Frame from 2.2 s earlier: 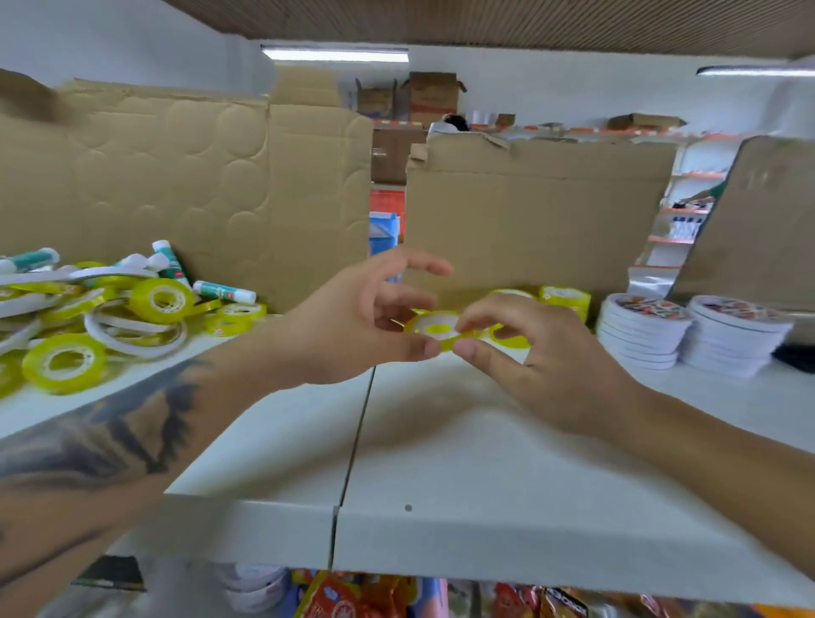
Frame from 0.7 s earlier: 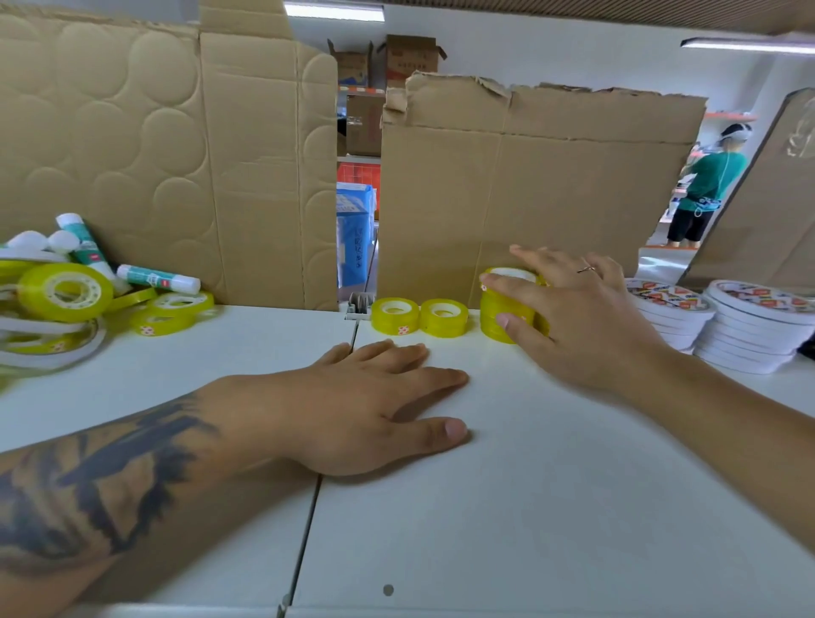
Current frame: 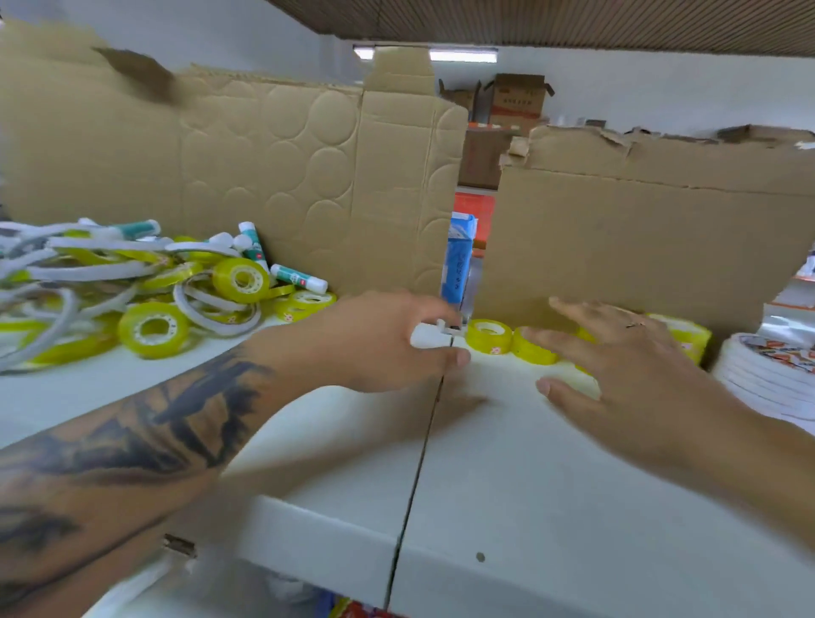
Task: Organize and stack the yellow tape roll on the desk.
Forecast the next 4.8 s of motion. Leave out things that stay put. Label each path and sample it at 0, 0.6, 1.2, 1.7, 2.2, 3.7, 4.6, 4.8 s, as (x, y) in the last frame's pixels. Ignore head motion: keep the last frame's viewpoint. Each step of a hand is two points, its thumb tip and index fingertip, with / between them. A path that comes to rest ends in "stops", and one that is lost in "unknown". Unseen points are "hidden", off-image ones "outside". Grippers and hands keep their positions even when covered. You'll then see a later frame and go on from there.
yellow tape roll: (241, 280) (241, 280) (274, 307) (300, 316) (438, 295) (675, 330) stops
small yellow tape roll: hidden hidden hidden hidden hidden (242, 294) (316, 309) (353, 315)
left hand: (472, 352)/(466, 316) (243, 301)/(260, 259) (254, 315)/(276, 291) (293, 329)/(306, 309) (410, 327)/(417, 281) (424, 376)/(419, 348) (328, 343)/(352, 265) (351, 349)/(385, 268)
right hand: (549, 381)/(523, 333) (300, 336)/(299, 305) (291, 323)/(298, 301) (315, 330)/(318, 309) (444, 309)/(460, 289) (534, 337)/(536, 325) (354, 340)/(361, 320) (358, 332)/(357, 305)

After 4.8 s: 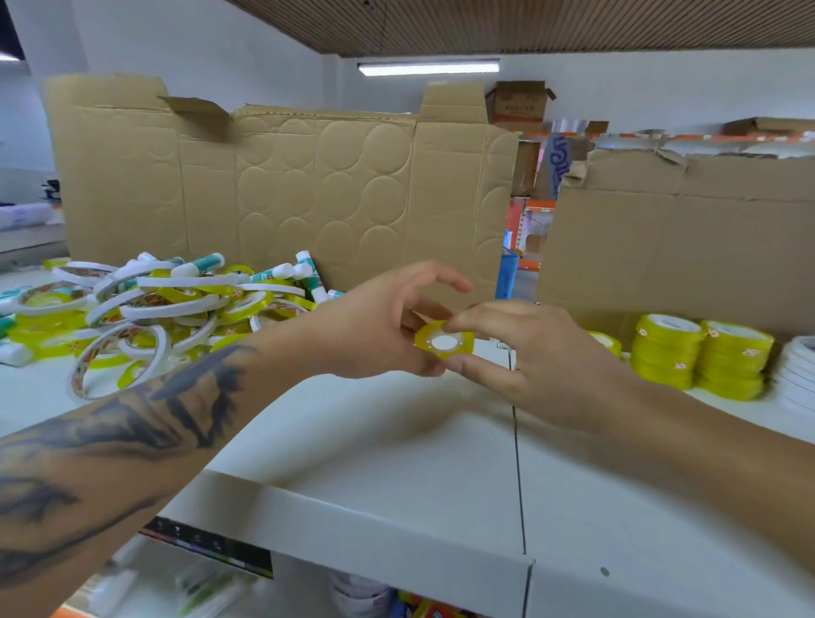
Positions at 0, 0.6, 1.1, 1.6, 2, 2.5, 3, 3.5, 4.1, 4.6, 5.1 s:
small yellow tape roll: (444, 342) (547, 315) (541, 337) (546, 337) stops
white double-sided tape roll: (283, 310) (283, 310) (283, 310) (291, 327) (296, 339) (383, 315) (619, 315) outside outside outside outside
left hand: (436, 372)/(463, 293) (504, 404)/(493, 362) (500, 414)/(491, 367) (353, 354)/(349, 312) (289, 344)/(299, 338) (378, 343)/(378, 339) (611, 343)/(610, 329) outside outside outside/(800, 439) (425, 336)/(404, 323)
right hand: (450, 357)/(440, 330) (551, 319)/(558, 323) (555, 340)/(560, 348) (479, 359)/(463, 338) (381, 397)/(369, 378) (419, 348)/(419, 310) (652, 344)/(642, 330) outside outside outside (480, 400)/(454, 354)

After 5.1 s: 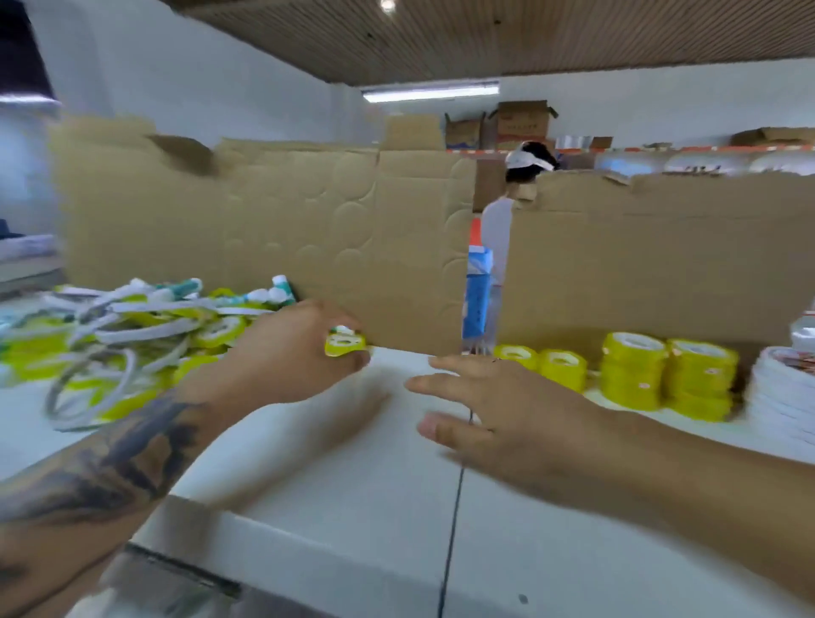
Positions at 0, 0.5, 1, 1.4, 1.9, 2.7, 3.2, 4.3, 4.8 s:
yellow tape roll: (345, 340) (351, 341) (345, 335) (376, 348) (389, 337) (700, 339) (698, 345) hidden (682, 346)
small yellow tape roll: (329, 355) (329, 355) (329, 355) (329, 355) (329, 355) (329, 355) (329, 355) (336, 358) (390, 375)
left hand: (374, 356)/(361, 343) (349, 349)/(342, 341) (349, 359)/(347, 341) (368, 378)/(365, 336) (386, 371)/(387, 313) (582, 477)/(587, 419) (582, 476)/(587, 420) (336, 365)/(332, 360) (389, 397)/(381, 373)
right hand: (420, 419)/(403, 373) (328, 433)/(319, 397) (330, 429)/(327, 397) (383, 353)/(392, 329) (391, 355)/(402, 345) (703, 336)/(725, 348) (693, 342)/(698, 332) (406, 400)/(413, 398) (406, 390)/(408, 365)

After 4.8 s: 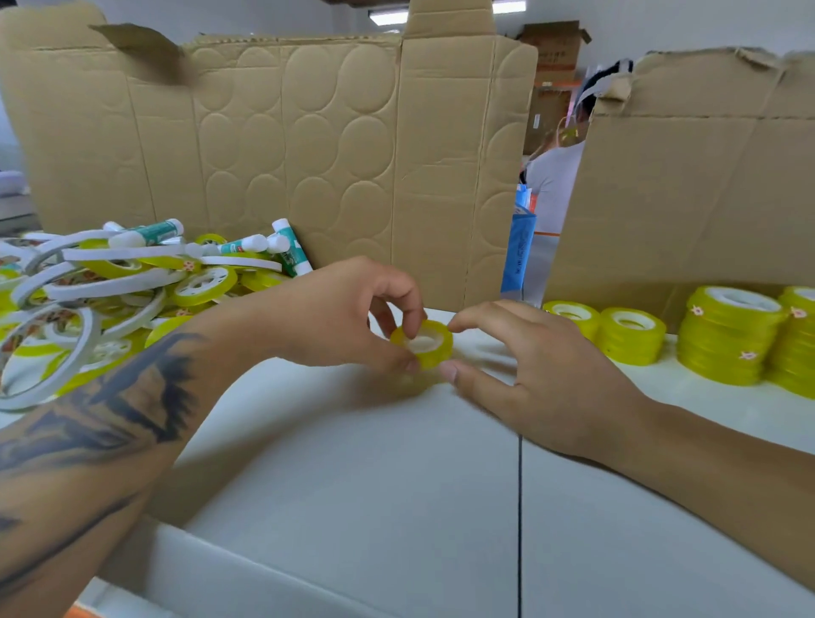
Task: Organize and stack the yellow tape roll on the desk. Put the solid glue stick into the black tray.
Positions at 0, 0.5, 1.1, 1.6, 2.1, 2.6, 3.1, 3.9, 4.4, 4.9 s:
small yellow tape roll: (423, 343) (502, 309) (635, 308) stops
green and white glue stick: (351, 285) (351, 285) (351, 285) (351, 285) (355, 289) (358, 293) (356, 295) (565, 239) hidden hidden
left hand: (422, 371)/(412, 340) (492, 349)/(486, 300) (527, 428)/(536, 365) (524, 428)/(532, 365) (414, 305)/(408, 286) (364, 293)/(363, 287) (354, 293)/(360, 280) (568, 250)/(541, 250) unknown
right hand: (447, 364)/(445, 329) (510, 328)/(511, 311) (638, 314)/(652, 311) (643, 319)/(659, 330) (546, 330)/(545, 315) (406, 410)/(399, 370) (407, 399)/(412, 382) (552, 292)/(579, 232) unknown

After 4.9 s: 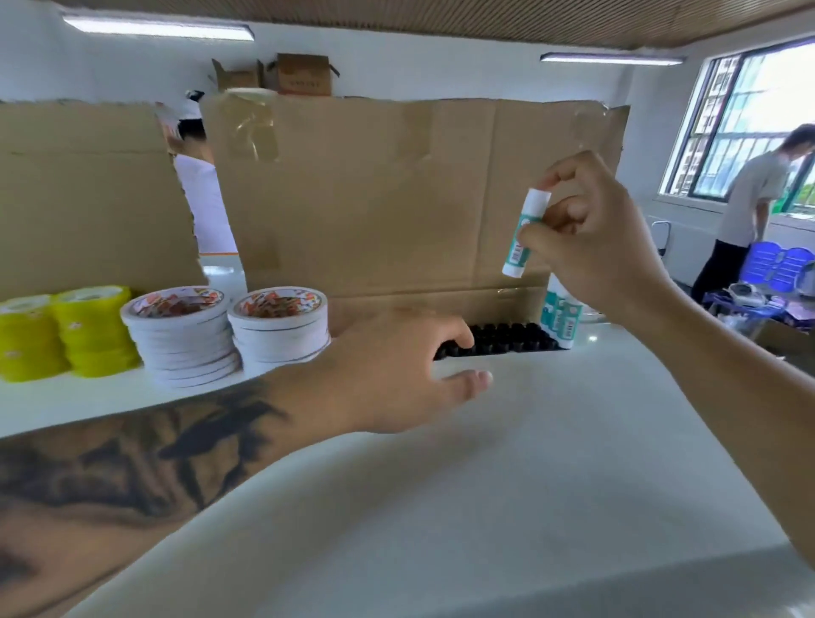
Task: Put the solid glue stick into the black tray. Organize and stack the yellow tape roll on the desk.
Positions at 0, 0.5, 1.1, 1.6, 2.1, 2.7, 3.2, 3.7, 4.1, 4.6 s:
green and white glue stick: (526, 233) (536, 285) (520, 301) (526, 305) hidden hidden hidden hidden hidden hidden
left hand: (491, 372)/(474, 344) (524, 389)/(501, 337) (523, 391)/(499, 353) (522, 392)/(499, 349) (466, 389)/(462, 316) outside outside outside outside outside
right hand: (524, 231)/(538, 194) (539, 281)/(548, 255) (530, 278)/(537, 272) (545, 280)/(542, 278) (493, 272)/(496, 244) outside outside outside outside outside

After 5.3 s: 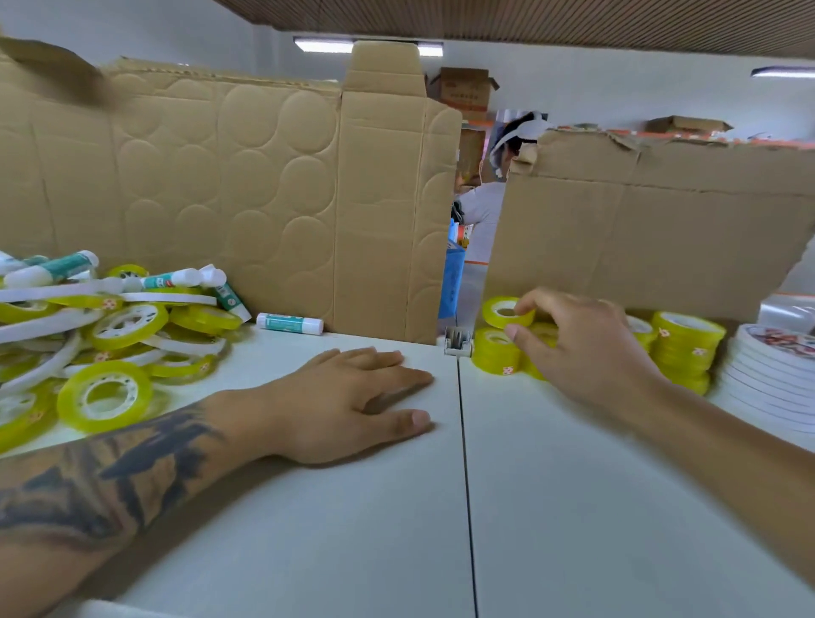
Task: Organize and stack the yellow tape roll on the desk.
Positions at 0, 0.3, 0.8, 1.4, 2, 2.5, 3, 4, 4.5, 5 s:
small yellow tape roll: (508, 311) (499, 328) (495, 330) stops
green and white glue stick: (290, 324) (290, 324) (290, 324) (303, 327) (439, 345) outside outside outside outside hidden
left hand: (425, 415)/(435, 371) (423, 417)/(435, 372) (424, 417)/(432, 375) (306, 326)/(303, 316) (451, 300)/(455, 297) outside outside outside outside outside
right hand: (510, 325)/(516, 315) (506, 334)/(515, 327) (507, 333)/(514, 335) (465, 359)/(463, 331) (486, 353)/(482, 333) outside outside outside outside outside

